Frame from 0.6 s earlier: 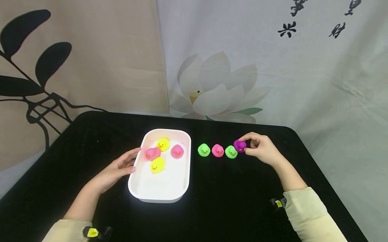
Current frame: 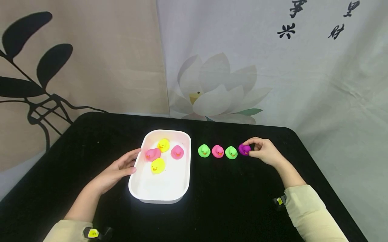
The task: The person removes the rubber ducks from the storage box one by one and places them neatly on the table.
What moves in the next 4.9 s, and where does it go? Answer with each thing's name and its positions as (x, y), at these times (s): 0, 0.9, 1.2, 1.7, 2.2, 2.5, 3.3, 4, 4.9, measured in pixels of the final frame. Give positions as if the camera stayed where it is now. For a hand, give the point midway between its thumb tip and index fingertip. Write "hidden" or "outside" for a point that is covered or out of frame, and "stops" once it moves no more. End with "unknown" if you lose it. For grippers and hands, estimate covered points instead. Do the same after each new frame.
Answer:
right hand: (243, 149) (242, 154) (242, 153) (245, 146) (233, 142) (218, 144) (185, 152) (164, 160) (152, 163)

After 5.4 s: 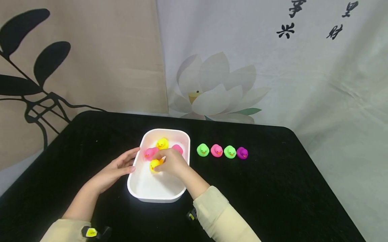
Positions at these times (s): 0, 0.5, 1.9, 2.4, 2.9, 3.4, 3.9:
yellow rubber duck: (156, 165) (156, 165) (168, 157) (188, 155) (205, 154) (220, 152) (234, 151)
right hand: (149, 163) (150, 163) (165, 158) (185, 155) (203, 154) (219, 153) (233, 150)

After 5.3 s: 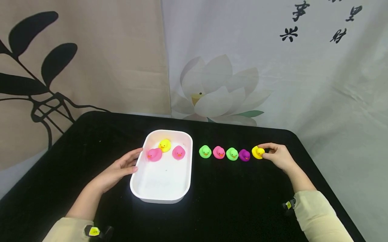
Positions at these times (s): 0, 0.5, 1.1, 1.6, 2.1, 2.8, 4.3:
right hand: (256, 150) (254, 154) (255, 154) (255, 147) (242, 143) (211, 147) (176, 151)

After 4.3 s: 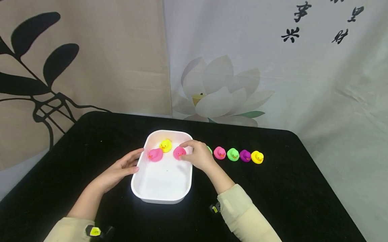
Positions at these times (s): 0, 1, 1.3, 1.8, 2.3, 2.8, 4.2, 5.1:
pink rubber duck: (179, 153) (179, 154) (180, 153) (182, 149) (186, 146) (200, 146) (236, 143) (260, 144)
right hand: (177, 152) (176, 151) (176, 150) (179, 147) (183, 145) (197, 145) (236, 142) (259, 141)

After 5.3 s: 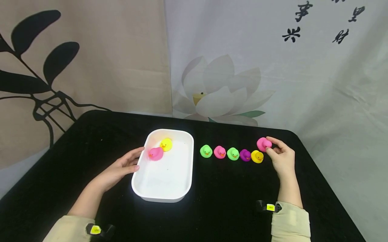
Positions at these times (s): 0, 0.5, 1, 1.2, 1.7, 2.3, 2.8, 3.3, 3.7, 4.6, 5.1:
pink rubber duck: (264, 145) (270, 149) (272, 154) (271, 155) stops
right hand: (263, 143) (270, 147) (272, 151) (271, 152) (270, 154) (269, 154) (273, 151) (271, 142) (266, 136) (234, 137) (202, 143)

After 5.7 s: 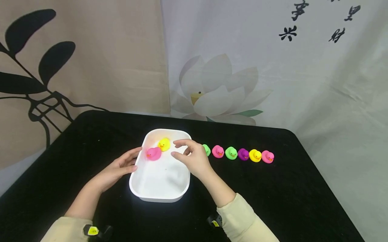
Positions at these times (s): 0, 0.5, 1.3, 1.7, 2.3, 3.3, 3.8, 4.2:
pink rubber duck: (153, 154) (153, 154) (153, 154) (153, 153) (153, 153) (154, 153) (159, 150) (168, 148)
right hand: (170, 148) (157, 151) (150, 149) (149, 152) (148, 153) (147, 151) (154, 149) (165, 147)

